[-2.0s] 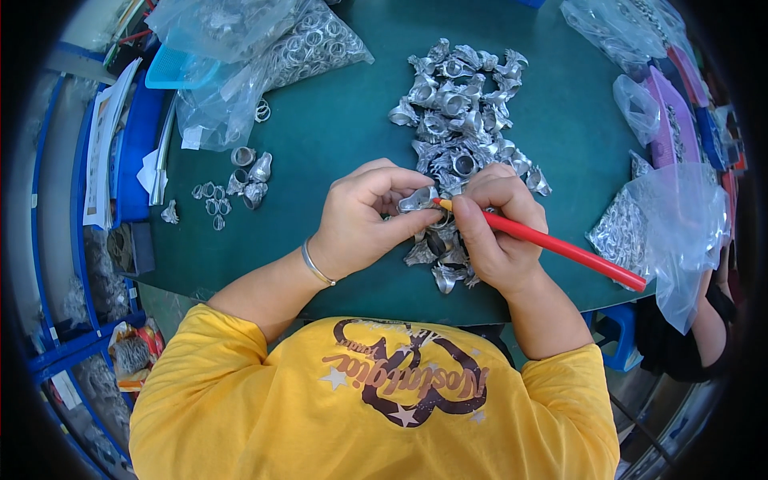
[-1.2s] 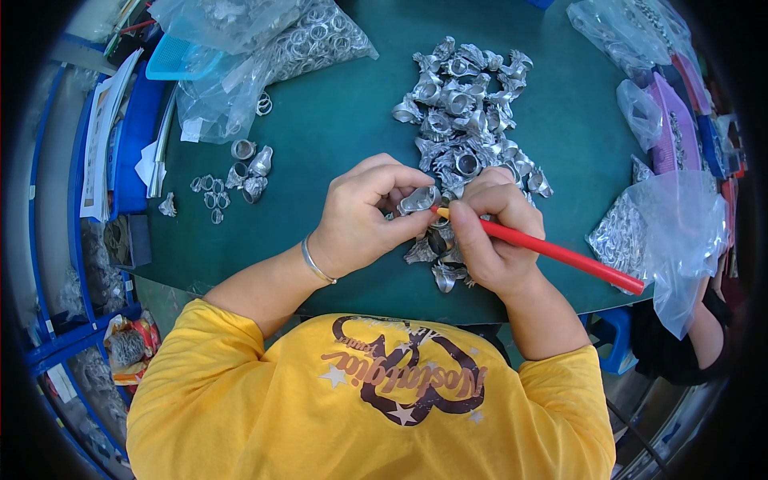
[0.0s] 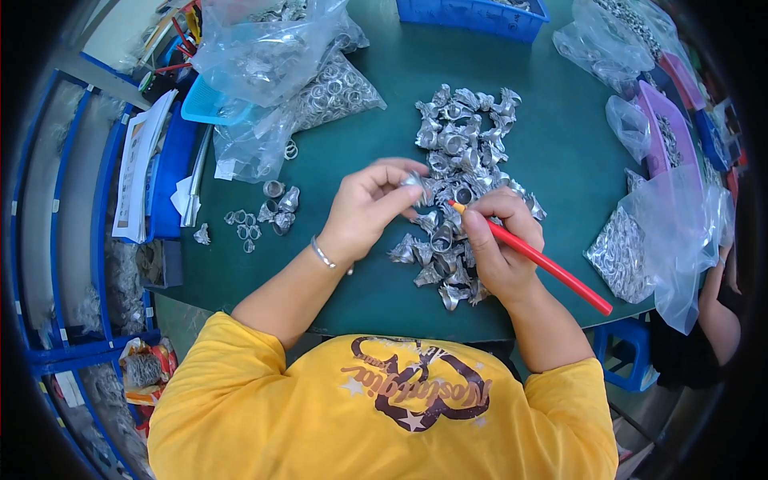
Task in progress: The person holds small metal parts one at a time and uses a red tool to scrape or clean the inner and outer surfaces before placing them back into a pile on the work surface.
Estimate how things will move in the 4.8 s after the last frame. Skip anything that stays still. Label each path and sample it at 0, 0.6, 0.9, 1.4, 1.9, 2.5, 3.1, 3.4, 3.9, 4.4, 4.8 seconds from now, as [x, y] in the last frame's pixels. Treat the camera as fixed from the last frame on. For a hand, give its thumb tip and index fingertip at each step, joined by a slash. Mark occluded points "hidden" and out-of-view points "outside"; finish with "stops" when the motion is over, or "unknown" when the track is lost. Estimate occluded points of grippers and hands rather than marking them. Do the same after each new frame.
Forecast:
red pencil-shaped tool: [533, 254] [540, 250] [537, 249] [537, 249] [540, 245] [531, 260] [555, 247] [550, 242] [550, 243] [545, 239] [544, 238]
silver cast metal ring: [415, 186] [429, 227] [428, 228] [427, 229] [424, 230] [422, 227] [243, 50] hidden hidden hidden hidden
silver cast metal ring: hidden hidden hidden hidden hidden hidden hidden hidden [407, 190] [435, 201] [442, 210]
left hand: [417, 190]/[420, 188] [440, 246]/[440, 210] [444, 245]/[445, 215] [444, 249]/[444, 210] [435, 242]/[429, 186] [430, 241]/[423, 179] [292, 41]/[241, 29] [320, 57]/[309, 54] [426, 198]/[405, 189] [423, 217]/[425, 196] [427, 224]/[431, 212]
right hand: [465, 211]/[474, 212] [468, 215]/[477, 218] [459, 226]/[469, 232] [455, 221]/[466, 228] [470, 217]/[480, 222] [449, 236]/[459, 240] [493, 212]/[500, 219] [482, 207]/[488, 212] [481, 208]/[486, 214] stops

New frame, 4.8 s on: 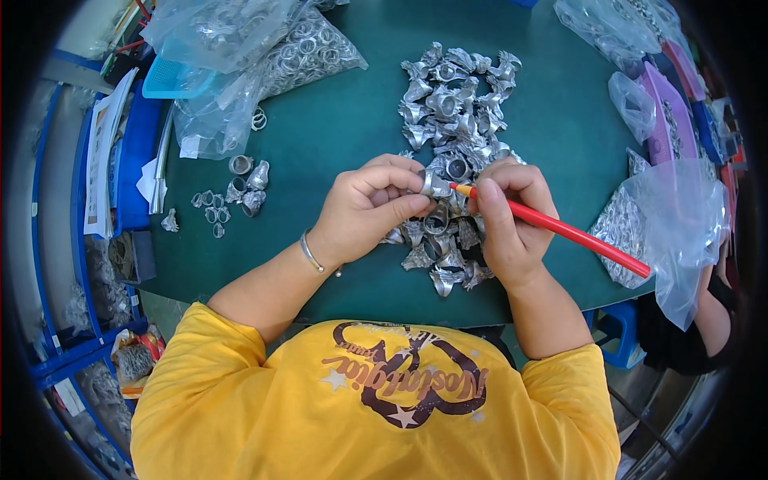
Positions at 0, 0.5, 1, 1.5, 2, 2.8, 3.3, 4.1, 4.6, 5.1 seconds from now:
red pencil-shaped tool: [554, 224] [548, 238] [541, 244] [550, 238] [545, 242] [563, 224] [564, 222] [560, 218] [570, 224] [563, 229]
silver cast metal ring: [436, 185] [438, 192] [427, 196] [423, 203] [423, 213] [295, 65] hidden hidden hidden hidden
silver cast metal ring: [416, 134] [416, 134] [416, 134] [416, 134] [416, 134] [416, 134] [416, 134] [418, 127] [409, 165] [412, 173]
left hand: [418, 200]/[422, 187] [425, 208]/[422, 202] [428, 215]/[421, 208] [422, 217]/[430, 189] [418, 219]/[427, 199] [309, 100]/[261, 37] [426, 127]/[397, 127] [413, 154]/[411, 145] [411, 175]/[416, 145] [425, 202]/[412, 190]
right hand: [477, 184]/[486, 189] [462, 202]/[476, 206] [453, 203]/[466, 207] [471, 199]/[480, 205] [454, 208]/[467, 209] [489, 177]/[498, 187] [485, 174]/[492, 185] [483, 172]/[488, 179] [498, 175]/[504, 181] [487, 179]/[494, 187]

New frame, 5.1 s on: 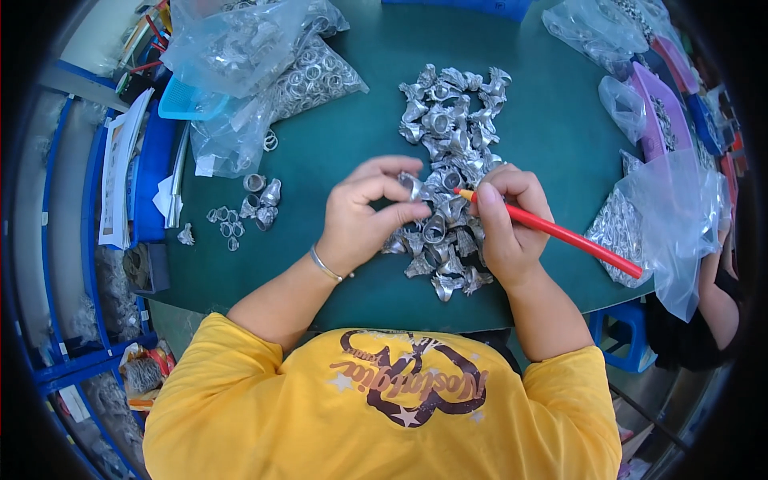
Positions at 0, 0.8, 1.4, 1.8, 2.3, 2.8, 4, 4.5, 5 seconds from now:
red pencil-shaped tool: [552, 229] [542, 230] [530, 247] [533, 253] [542, 242] [538, 238] [552, 223] stops
silver cast metal ring: [410, 187] [429, 200] [432, 205] [430, 205] [424, 212] [423, 216] [423, 192] [413, 200] [243, 25]
left hand: [424, 213]/[411, 203] [424, 222]/[426, 187] [427, 227]/[431, 197] [428, 229]/[431, 197] [432, 233]/[434, 195] [434, 232]/[432, 199] [395, 182]/[422, 184] [390, 176]/[404, 193] [226, 48]/[201, 35]
right hand: [477, 188]/[484, 195] [465, 196]/[473, 203] [449, 213]/[459, 214] [450, 214]/[459, 219] [465, 205]/[475, 209] [461, 204]/[471, 208] [492, 184]/[493, 192] stops

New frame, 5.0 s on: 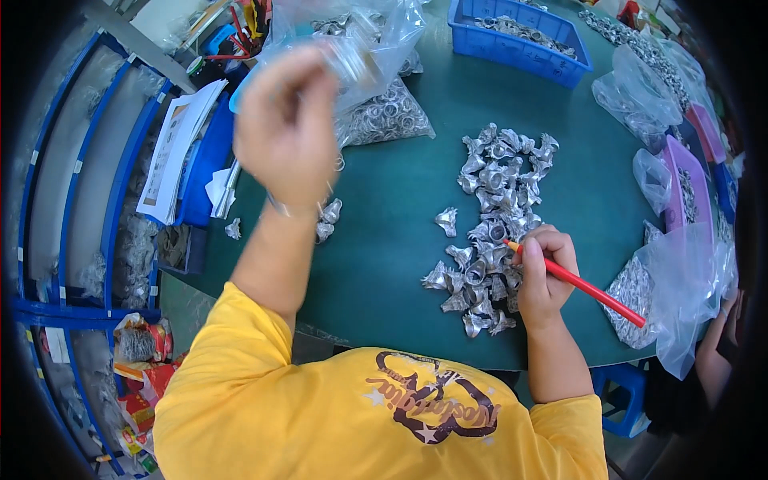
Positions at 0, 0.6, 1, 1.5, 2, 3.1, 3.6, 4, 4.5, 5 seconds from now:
red pencil-shaped tool: [576, 281] [572, 278] [568, 280] [568, 282] [560, 288] [560, 286] [508, 300] [505, 296] [551, 300] [547, 302]
silver cast metal ring: [446, 221] [451, 213] [466, 245] [465, 250] [456, 260] [465, 252] [467, 245] [467, 247] [466, 249] [472, 252]
left hand: [328, 76]/[311, 58] [452, 230]/[444, 227] [461, 261]/[469, 212] [462, 268]/[475, 229] [461, 268]/[459, 247] [468, 275]/[467, 241] [460, 275]/[463, 221] [463, 281]/[468, 236] [465, 271]/[465, 239] [465, 273]/[468, 246]
right hand: [525, 240]/[528, 248] [515, 239]/[520, 246] [511, 242]/[517, 249] [511, 244]/[517, 249] [499, 260]/[506, 262] [500, 256]/[507, 259] [476, 255]/[493, 251] [479, 253]/[489, 243] [490, 269]/[500, 266] [481, 269]/[489, 269]

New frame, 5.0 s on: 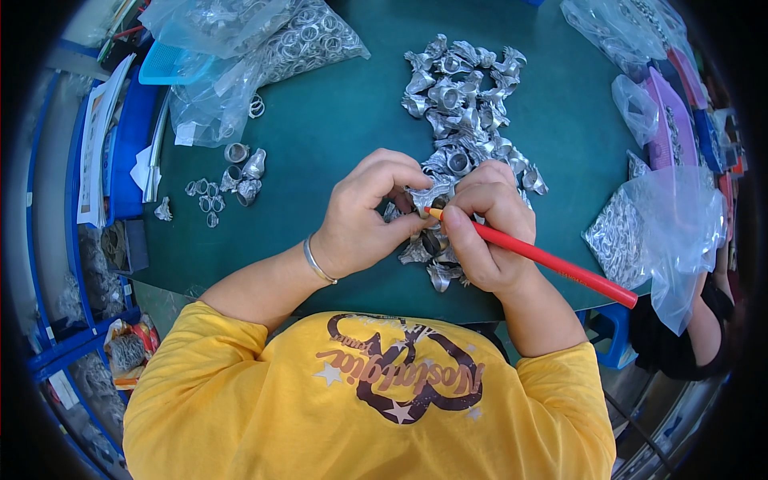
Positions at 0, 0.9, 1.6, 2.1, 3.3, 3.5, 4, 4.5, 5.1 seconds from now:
red pencil-shaped tool: [533, 253] [513, 239] [534, 217] [525, 222] [542, 247] [555, 243] [555, 240] [556, 236] [552, 230]
silver cast metal ring: [415, 106] [415, 106] [415, 106] [403, 117] [421, 188] [428, 189] [441, 180] [436, 182] hidden
left hand: [426, 215]/[426, 183] [417, 209]/[418, 187] [370, 5]/outside [401, 133]/[386, 125] [428, 198]/[429, 172] [429, 202]/[429, 166] [420, 168]/[424, 164] [416, 166]/[409, 173] [384, 66]/[376, 53]
right hand: [445, 212]/[456, 212] [446, 186]/[457, 179] [503, 145]/[510, 139] [493, 146]/[497, 113] [460, 192]/[469, 198] [483, 183]/[490, 190] [489, 178]/[494, 183] [489, 174]/[496, 183] [483, 165]/[491, 173]

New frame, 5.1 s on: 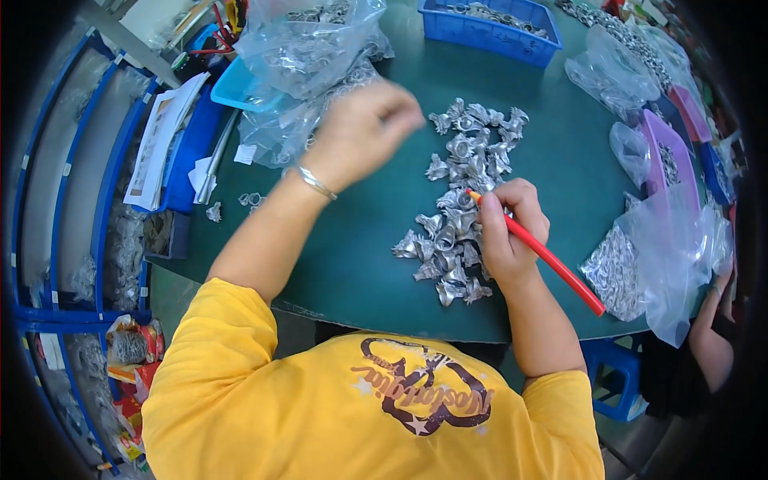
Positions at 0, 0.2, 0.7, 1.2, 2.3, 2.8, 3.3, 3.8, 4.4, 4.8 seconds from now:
red pencil-shaped tool: [540, 248] [539, 245] [533, 251] [528, 257] [488, 247] [516, 239] [506, 231] [489, 243] stops
silver cast metal ring: [437, 168] [436, 172] [433, 213] [430, 220] [439, 203] outside hidden hidden hidden hidden
silver cast metal ring: [461, 146] [461, 146] [461, 146] [461, 146] [461, 146] [461, 146] [453, 149] [434, 207] stops
left hand: [415, 120]/[409, 110] [436, 178]/[438, 161] [442, 229]/[443, 202] [442, 231]/[438, 203] [431, 223]/[425, 187] outside [447, 162]/[451, 136] [435, 217]/[435, 187] [444, 226]/[439, 192] [441, 227]/[439, 190]
right hand: [484, 197]/[490, 203] [483, 196]/[489, 202] [474, 206]/[481, 209] [468, 219]/[475, 220] [454, 212]/[473, 204] [502, 185]/[516, 180] [490, 180]/[501, 170] [453, 206]/[467, 192] [457, 204]/[471, 196] [455, 205]/[469, 199]

